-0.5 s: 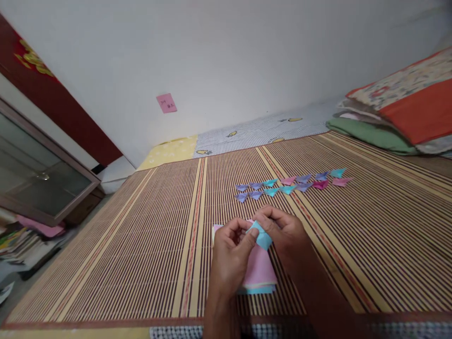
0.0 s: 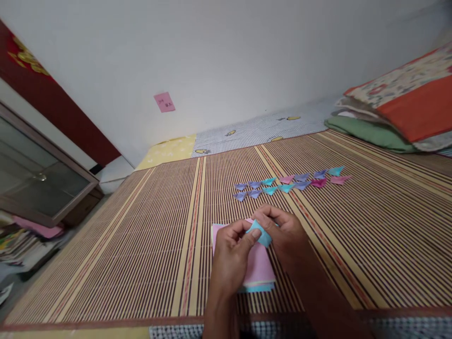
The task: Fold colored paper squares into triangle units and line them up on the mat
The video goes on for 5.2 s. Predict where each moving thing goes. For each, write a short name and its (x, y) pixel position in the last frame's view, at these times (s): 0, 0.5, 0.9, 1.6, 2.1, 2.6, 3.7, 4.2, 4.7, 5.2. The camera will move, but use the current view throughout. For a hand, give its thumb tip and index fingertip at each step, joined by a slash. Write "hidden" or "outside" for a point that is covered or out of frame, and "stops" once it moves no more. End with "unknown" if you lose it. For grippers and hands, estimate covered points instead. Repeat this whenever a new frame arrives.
light blue folded origami paper: (259, 233) (257, 233) (256, 238) (254, 240) (260, 231) (251, 230) (238, 225) (237, 227) (241, 227) (246, 229)
left hand: (262, 227)/(264, 239) (261, 228)/(259, 237) (259, 228)/(256, 239) (255, 228)/(255, 235) (249, 219)/(264, 222) (250, 219)/(257, 225) (242, 220)/(241, 224) (236, 216)/(241, 227) (239, 217)/(248, 229) (245, 220)/(256, 233)
right hand: (254, 213)/(256, 225) (255, 211)/(250, 225) (249, 220)/(251, 228) (262, 224)/(249, 219) (263, 219)/(263, 226) (261, 216)/(251, 208) (245, 230)/(240, 236) (245, 229)/(242, 239) (245, 226)/(247, 236) (248, 227)/(253, 236)

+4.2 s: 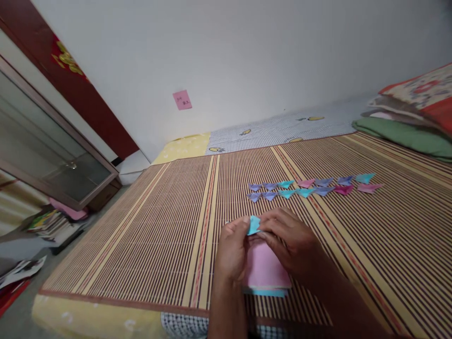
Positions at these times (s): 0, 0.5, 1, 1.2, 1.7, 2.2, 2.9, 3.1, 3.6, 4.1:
light blue folded origami paper: (255, 226) (259, 227) (263, 230) (264, 229) (255, 227) (256, 226) (252, 225) (255, 225) (261, 227) (268, 221)
left hand: (254, 215)/(258, 226) (257, 216)/(265, 230) (263, 220)/(274, 235) (267, 223)/(279, 235) (252, 214)/(259, 227) (248, 215)/(253, 229) (249, 213)/(253, 229) (250, 213)/(257, 226) (259, 216)/(261, 206) (272, 222)/(269, 230)
right hand: (263, 229)/(259, 239) (263, 226)/(264, 236) (266, 227)/(270, 237) (268, 227)/(272, 236) (266, 222)/(269, 233) (267, 220)/(266, 239) (259, 227)/(258, 237) (263, 222)/(267, 243) (260, 221)/(260, 224) (271, 213)/(272, 220)

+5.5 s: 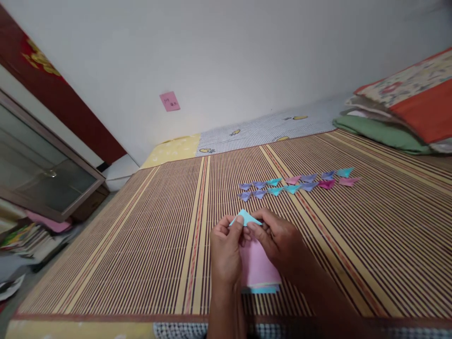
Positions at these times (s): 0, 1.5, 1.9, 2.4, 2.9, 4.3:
light blue folded origami paper: (246, 218) (242, 221) (243, 221) (247, 219) (248, 215) (252, 226)
left hand: (244, 214)/(246, 228) (247, 220)/(247, 232) (247, 218)/(247, 232) (245, 217)/(245, 230) (235, 211)/(243, 217) (256, 221)/(253, 232)
right hand: (252, 222)/(252, 232) (255, 224)/(263, 243) (253, 221)/(262, 243) (252, 222)/(259, 242) (255, 217)/(261, 237) (257, 217)/(256, 223)

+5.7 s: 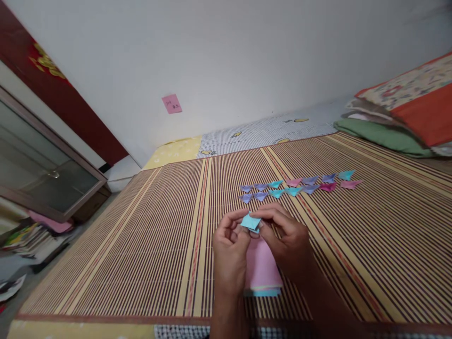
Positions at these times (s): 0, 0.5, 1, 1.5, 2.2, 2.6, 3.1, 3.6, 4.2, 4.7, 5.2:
light blue folded origami paper: (251, 222) (252, 220) (250, 219) (248, 220) (245, 219) (246, 213) (248, 215) (248, 218) stops
left hand: (254, 223)/(248, 213) (253, 221)/(249, 213) (242, 217)/(241, 211) (247, 217)/(247, 219) (240, 214)/(242, 214) (244, 217)/(239, 211) (248, 221)/(251, 220) (247, 221)/(247, 219) (250, 219)/(248, 220) (248, 218)/(243, 217) (246, 218)/(245, 224)

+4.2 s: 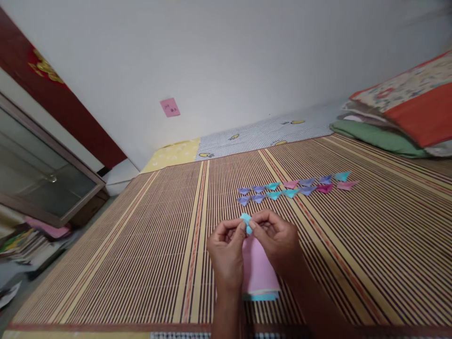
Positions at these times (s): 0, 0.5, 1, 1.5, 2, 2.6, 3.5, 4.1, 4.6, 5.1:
light blue folded origami paper: (246, 223) (247, 223) (245, 224) (243, 225) (257, 241) (255, 232) (247, 232) (241, 226) (244, 227) (246, 229)
left hand: (247, 222)/(245, 223) (245, 221)/(240, 220) (243, 221)/(242, 228) (243, 221)/(243, 227) (261, 230)/(266, 234) (254, 225)/(262, 232) (250, 225)/(256, 234) (245, 223)/(244, 230) (247, 224)/(250, 232) (259, 231)/(259, 231)
right hand: (250, 222)/(252, 226) (251, 221)/(254, 222) (249, 221)/(250, 226) (250, 223)/(249, 232) (257, 227)/(255, 233) (258, 220)/(253, 221) (252, 224)/(243, 227) (248, 227)/(244, 232) (251, 228)/(250, 236) (254, 228)/(255, 235)

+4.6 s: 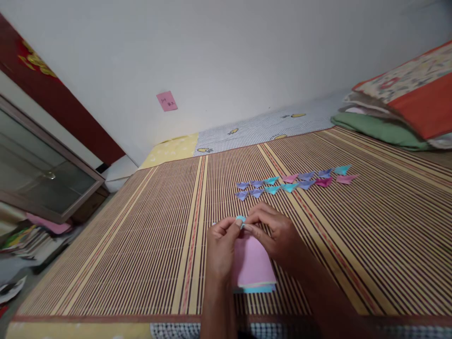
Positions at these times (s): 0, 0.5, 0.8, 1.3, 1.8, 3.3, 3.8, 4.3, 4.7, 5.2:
light blue folded origami paper: (241, 221) (242, 224) (243, 223) (241, 219) (241, 217) (251, 214) (248, 217) (253, 208) (260, 199) (260, 202)
left hand: (243, 219)/(247, 227) (255, 225)/(256, 226) (252, 223)/(255, 226) (245, 217)/(249, 220) (240, 217)/(244, 222) (251, 218)/(253, 217) (246, 217)/(251, 229) (252, 205)/(253, 217) (266, 197)/(263, 209) (260, 200)/(260, 209)
right hand: (247, 223)/(246, 231) (251, 223)/(251, 230) (252, 221)/(253, 230) (251, 220)/(251, 224) (251, 218)/(251, 218) (257, 215)/(261, 225) (250, 218)/(253, 228) (256, 207)/(258, 220) (267, 201)/(267, 215) (264, 203)/(267, 218)

